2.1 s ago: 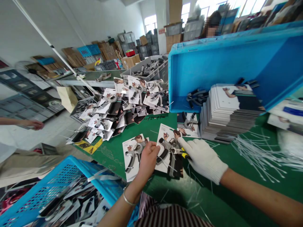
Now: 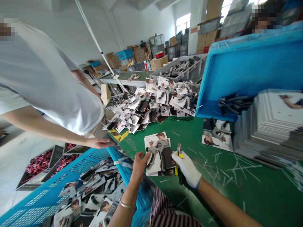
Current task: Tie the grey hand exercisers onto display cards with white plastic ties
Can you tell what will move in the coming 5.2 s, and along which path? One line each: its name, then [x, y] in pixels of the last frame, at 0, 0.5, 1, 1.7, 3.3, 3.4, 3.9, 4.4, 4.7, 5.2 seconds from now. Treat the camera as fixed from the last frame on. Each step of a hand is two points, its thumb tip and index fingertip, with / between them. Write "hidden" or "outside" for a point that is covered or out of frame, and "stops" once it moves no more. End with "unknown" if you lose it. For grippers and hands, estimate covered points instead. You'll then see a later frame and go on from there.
yellow-handled cutters: [179, 161] [183, 171] [185, 173] [185, 167] [174, 163] [176, 163] [187, 157] [171, 157] [169, 157] [168, 160]
hand exerciser tied on card: [160, 154] [155, 158] [52, 217] hidden hidden hidden hidden hidden hidden hidden
hand exerciser tied on card: [155, 155] [152, 161] hidden hidden hidden hidden hidden hidden hidden hidden
hand exerciser tied on card: hidden hidden hidden hidden hidden hidden [128, 121] [138, 119] [145, 145] [145, 145]
left hand: [150, 151]/[146, 152] [147, 159]/[148, 156] [60, 211]/[39, 217] [188, 183]/[177, 164] [181, 180]/[174, 165] [181, 182]/[176, 167] [126, 116]/[126, 115] [131, 116]/[131, 117] [141, 144]/[141, 144] [143, 144]/[140, 142]
right hand: [173, 153]/[174, 156] [178, 159]/[178, 161] [181, 160]/[179, 160] [186, 157]/[184, 154] [170, 166]/[168, 161] [171, 165]/[169, 161] [182, 158]/[177, 159] [167, 161]/[165, 160] [172, 161]/[169, 149] [169, 164]/[167, 160]

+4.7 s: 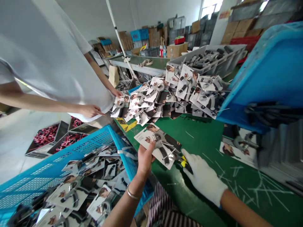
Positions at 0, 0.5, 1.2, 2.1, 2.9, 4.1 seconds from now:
yellow-handled cutters: [185, 163] [183, 166] [187, 155] [188, 159] [190, 157] [147, 136]
hand exerciser tied on card: [159, 144] [159, 144] [170, 156] [174, 159] [80, 187] hidden
left hand: [156, 142]/[154, 141] [158, 143]/[153, 140] [167, 147]/[167, 146] [172, 149]/[171, 150] [88, 176]/[73, 175] [161, 142]/[162, 139]
right hand: [187, 167]/[184, 152] [182, 169]/[180, 164] [197, 152]/[187, 143] [195, 160]/[186, 148] [188, 159]/[187, 150] [193, 148]/[169, 147]

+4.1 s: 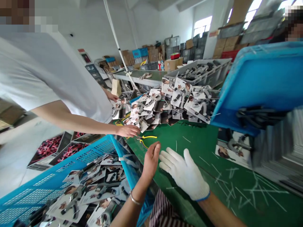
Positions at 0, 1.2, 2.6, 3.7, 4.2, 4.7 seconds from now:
hand exerciser tied on card: [234, 148] [234, 148] [234, 148] [235, 177] [122, 138] [125, 137]
white work glove: [184, 172] [177, 129] [172, 149] stops
white plastic tie: hidden hidden outside [269, 191] [272, 203] [275, 216]
left hand: [158, 145]/[160, 142] [178, 119]/[176, 130] [250, 202]/[251, 184] [233, 179]/[231, 179] [126, 139]/[127, 140] [145, 140]/[144, 144]
right hand: [186, 149]/[166, 148] outside outside [263, 199]/[257, 195] unknown

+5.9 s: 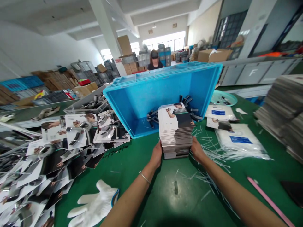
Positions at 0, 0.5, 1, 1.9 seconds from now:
stack of display cards: [176, 131] [165, 144] [154, 178] [146, 208]
single printed display card: [174, 117] [164, 131] [153, 163] [143, 182]
left hand: [164, 142]/[168, 141] [152, 162]/[155, 161] [130, 211]/[136, 207] [151, 200]/[158, 193]
right hand: [186, 137]/[185, 135] [179, 151]/[178, 154] [191, 167]/[189, 168] [180, 196]/[175, 192]

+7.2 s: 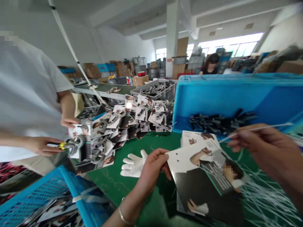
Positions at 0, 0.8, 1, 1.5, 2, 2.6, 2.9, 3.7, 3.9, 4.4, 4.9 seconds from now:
single printed display card: [206, 177] [204, 181] [204, 183] [204, 184] [200, 184] [202, 182] [201, 184] [203, 183] [199, 183] [195, 162] [203, 171]
white plastic tie: [251, 131] [199, 152] [197, 153] [187, 156] [187, 154] [181, 161] [181, 173] [179, 173] [181, 172] [193, 174] [189, 175]
left hand: [170, 153]/[172, 155] [175, 158]/[173, 152] [176, 159]/[173, 153] [173, 169]/[167, 156] [171, 187]/[174, 183] [177, 167]/[176, 158] [177, 168]/[177, 161] [178, 167]/[172, 158] [166, 159]/[164, 153] [182, 158]/[176, 150] [176, 155]/[171, 149]
right hand: [237, 131]/[231, 131] [193, 150]/[188, 150] [192, 150]/[187, 152] [182, 157]/[179, 158] [181, 155]/[178, 155] [180, 156]/[177, 159] [181, 162]/[177, 159] [179, 163]/[177, 161] [179, 162]/[178, 162] [238, 123]/[231, 121] [208, 124]/[208, 122]

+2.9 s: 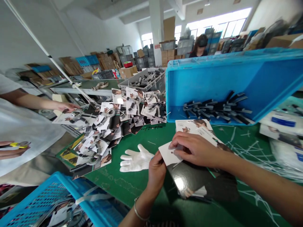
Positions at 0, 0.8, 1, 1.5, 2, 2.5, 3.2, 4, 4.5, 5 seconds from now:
single printed display card: [197, 168] [199, 167] [195, 168] [190, 149] [198, 156] stops
white plastic tie: [177, 163] [174, 163] [177, 161] [188, 161] [185, 162] stops
grey hand exerciser: hidden hidden hidden hidden hidden [208, 123] [206, 148] [203, 145] [197, 150] [201, 155]
left hand: [173, 158]/[172, 151] [173, 157]/[167, 148] [161, 150]/[159, 145] [176, 148]/[171, 141] [170, 145]/[166, 140] [188, 123]/[189, 112] [193, 139]/[194, 132] [186, 138]/[189, 135] [184, 141]/[187, 140] [185, 143]/[188, 142]
right hand: [176, 151]/[172, 150] [174, 153]/[172, 151] [173, 152]/[173, 153] [229, 105]/[222, 104] [200, 111]/[201, 109] [243, 115]/[224, 110] [219, 152]/[213, 136] [214, 145]/[204, 135] [207, 154]/[203, 148] [211, 156]/[207, 154]

